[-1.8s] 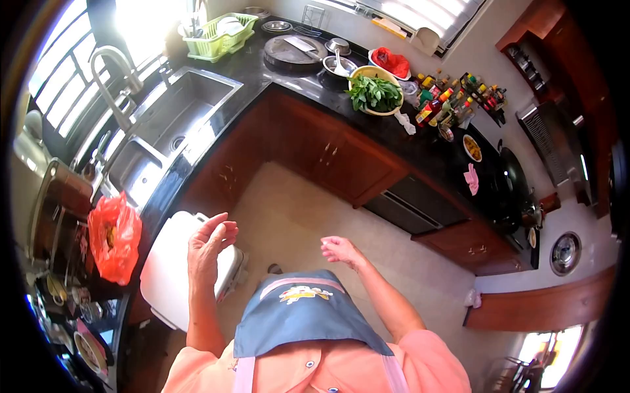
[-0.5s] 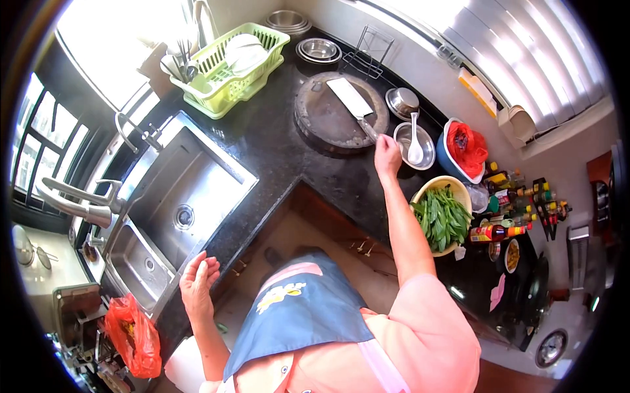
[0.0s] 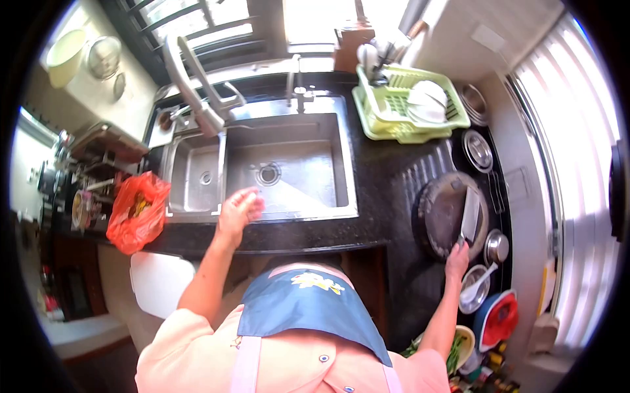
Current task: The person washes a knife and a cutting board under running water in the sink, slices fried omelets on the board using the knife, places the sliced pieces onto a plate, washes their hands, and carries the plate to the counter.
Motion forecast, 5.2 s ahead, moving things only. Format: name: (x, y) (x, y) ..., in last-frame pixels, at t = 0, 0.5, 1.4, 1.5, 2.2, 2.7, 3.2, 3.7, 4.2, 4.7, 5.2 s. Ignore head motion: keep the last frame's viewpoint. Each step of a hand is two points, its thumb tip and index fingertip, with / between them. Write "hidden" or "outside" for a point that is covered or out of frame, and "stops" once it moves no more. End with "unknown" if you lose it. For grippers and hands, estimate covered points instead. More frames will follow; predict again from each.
steel cleaver: (470, 219) (370, 225) (251, 191) (261, 186) (249, 180) (251, 183) (251, 180) (258, 181) (236, 181) (260, 188) (384, 277)
steel faucet lever: (235, 94) (233, 107) hidden hidden hidden hidden hidden hidden hidden hidden (236, 103)
left hand: (250, 194)/(255, 190) (219, 97)/(225, 93) (260, 168)/(257, 156) (256, 174)/(252, 161) (239, 179)/(236, 166) (248, 169)/(237, 158) (250, 176)/(236, 166) (256, 179)/(245, 165) (236, 193)/(235, 174) (233, 185)/(228, 171) (210, 196)/(217, 187)
right hand: (457, 245)/(464, 241) (357, 267)/(358, 268) (249, 183)/(246, 199) (254, 178)/(250, 194) (259, 187)/(260, 187) (247, 186)/(247, 203) (254, 187)/(250, 203) (256, 186)/(251, 202) (249, 191)/(252, 190) (284, 200)/(285, 199) (358, 305)/(368, 307)

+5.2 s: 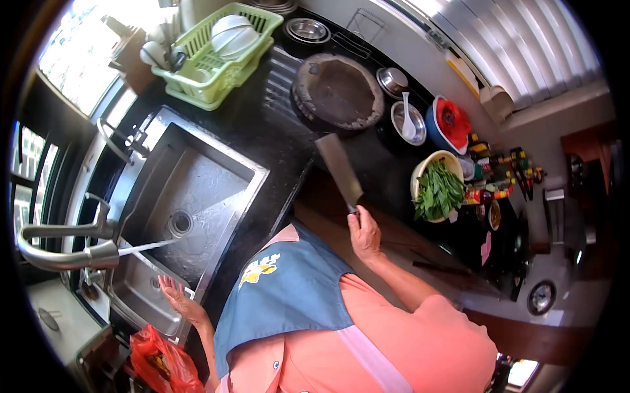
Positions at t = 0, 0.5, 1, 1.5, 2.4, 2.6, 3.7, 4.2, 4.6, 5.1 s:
steel cleaver: (341, 174) (384, 154) (358, 153) stops
round wooden cutting board: (338, 92) (338, 92) (338, 92) (338, 91) (303, 163) (245, 203) (172, 277) (172, 272) (169, 272) (165, 265)
left hand: (164, 290)/(160, 275) (238, 138)/(242, 126) (297, 50)/(292, 53) (309, 38)/(321, 45) (240, 144)/(252, 153) (176, 225)/(188, 218) (169, 319)/(169, 312) (172, 311)/(171, 306) (169, 312)/(167, 308) (164, 300)/(163, 298)
right hand: (350, 216)/(359, 207) (382, 189)/(391, 184) (376, 115)/(388, 114) (387, 111)/(387, 109) (360, 127)/(354, 125) (282, 142)/(280, 140) (162, 256)/(155, 234) (147, 278)/(142, 255) (166, 294)/(151, 274) (165, 283)/(159, 259)

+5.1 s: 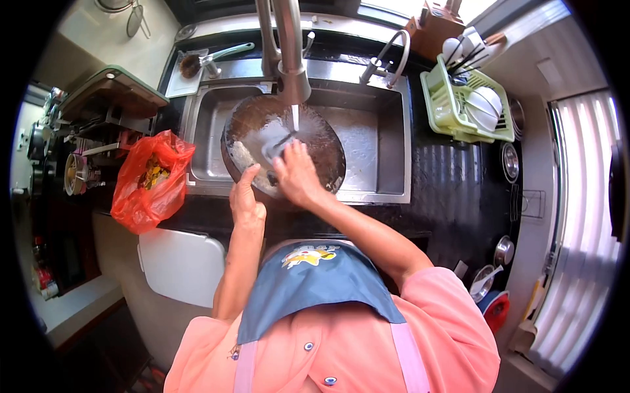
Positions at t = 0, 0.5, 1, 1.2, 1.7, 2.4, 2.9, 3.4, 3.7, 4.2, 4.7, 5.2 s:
round wooden cutting board: (282, 149) (289, 153) (291, 152) (289, 154) (287, 167) (284, 170) (288, 164) (281, 179) (282, 186) (279, 174) (286, 174) (279, 187)
left hand: (256, 167)/(249, 162) (261, 173)/(258, 166) (262, 174)/(258, 167) (261, 178)/(258, 171) (255, 195)/(253, 187) (251, 196)/(249, 187) (255, 189)/(254, 183) (249, 206)/(250, 197) (244, 218)/(245, 209) (248, 192)/(248, 186) (252, 197)/(253, 189) (245, 218)/(246, 210)
right hand: (276, 161)/(291, 144) (314, 121)/(333, 118) (290, 186)/(300, 159) (321, 148)/(336, 139) (277, 139)/(286, 122) (272, 121)/(284, 115) (262, 194)/(272, 166) (317, 166)/(332, 145) (244, 174)/(250, 147) (283, 140)/(288, 120) (306, 187)/(312, 157) (256, 191)/(257, 161)

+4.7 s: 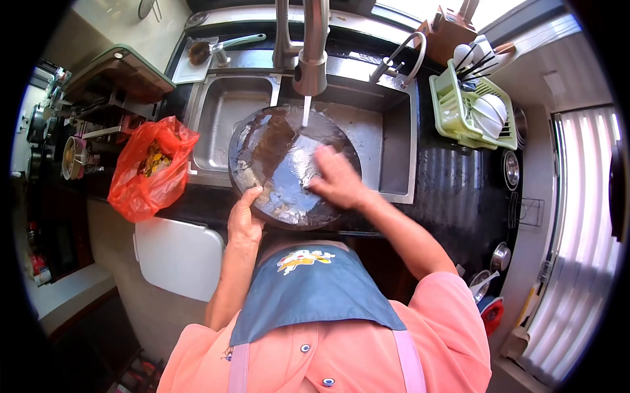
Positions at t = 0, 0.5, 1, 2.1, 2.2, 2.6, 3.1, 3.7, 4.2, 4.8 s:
round wooden cutting board: (293, 167) (286, 181) (284, 180) (277, 184) (276, 184) (276, 184) (269, 192) (266, 187) (266, 191) (300, 207)
left hand: (258, 189)/(259, 181) (249, 210)/(250, 202) (245, 213)/(245, 203) (236, 211)/(238, 201) (236, 211)/(238, 202) (235, 222)/(238, 212) (229, 222)/(231, 212) (220, 218)/(222, 208) (219, 219)/(221, 209) (237, 214)/(247, 204)
right hand: (313, 182)/(320, 151) (262, 183)/(265, 152) (217, 204)/(223, 168) (275, 190)/(290, 156) (308, 169)/(326, 146) (228, 225)/(232, 186) (299, 157)/(320, 140) (237, 248)/(238, 200) (316, 157)/(333, 148) (361, 189)/(356, 186)

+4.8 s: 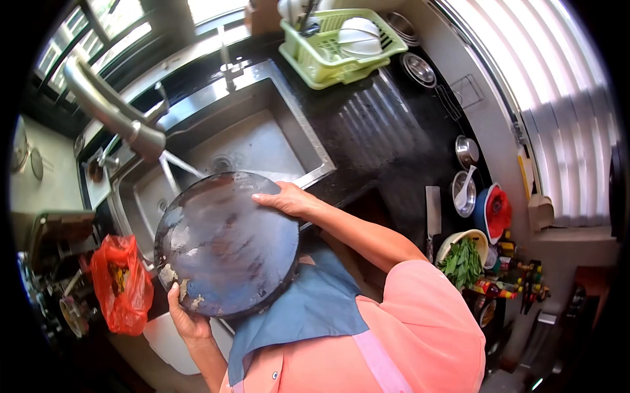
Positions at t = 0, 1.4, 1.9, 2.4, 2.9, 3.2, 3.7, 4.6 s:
round wooden cutting board: (227, 244) (414, 141) (409, 136) (420, 136) stops
steel faucet lever: (162, 96) (162, 96) (162, 96) (162, 96) (153, 104) (159, 155) hidden hidden
left hand: (174, 284)/(179, 271) (411, 149)/(407, 151) (388, 163)/(378, 165) (142, 154)/(135, 144) (154, 123)/(159, 97) (173, 169)/(178, 145) (400, 365)/(413, 358) outside
right hand: (254, 196)/(257, 195) (440, 129)/(446, 135) (433, 136)/(442, 138) (337, 191)/(341, 172) (350, 251)/(361, 237) (361, 311)/(370, 304) (377, 360)/(382, 355) outside

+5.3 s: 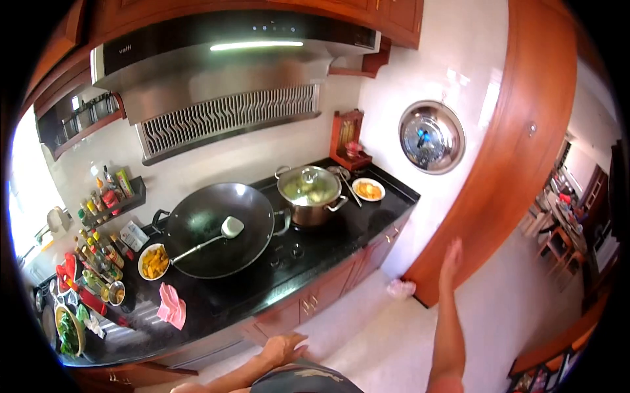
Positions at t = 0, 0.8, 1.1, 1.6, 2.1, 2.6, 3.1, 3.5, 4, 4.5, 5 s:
white bowl of fried omelets: (368, 190) (368, 190) (368, 190) (368, 190) (372, 188) (362, 242) (218, 359) (118, 371) hidden hidden hidden
left hand: (305, 347)/(306, 338) (269, 359)/(270, 360) (284, 379)/(286, 382) (279, 334)/(278, 337) (332, 383)/(330, 386) outside outside unknown
right hand: (435, 249)/(435, 244) (202, 238)/(197, 230) (312, 218)/(311, 219) (374, 199)/(381, 203) (378, 198)/(379, 195) (385, 242)/(377, 238) (246, 347)/(238, 343) (131, 364)/(128, 359) unknown

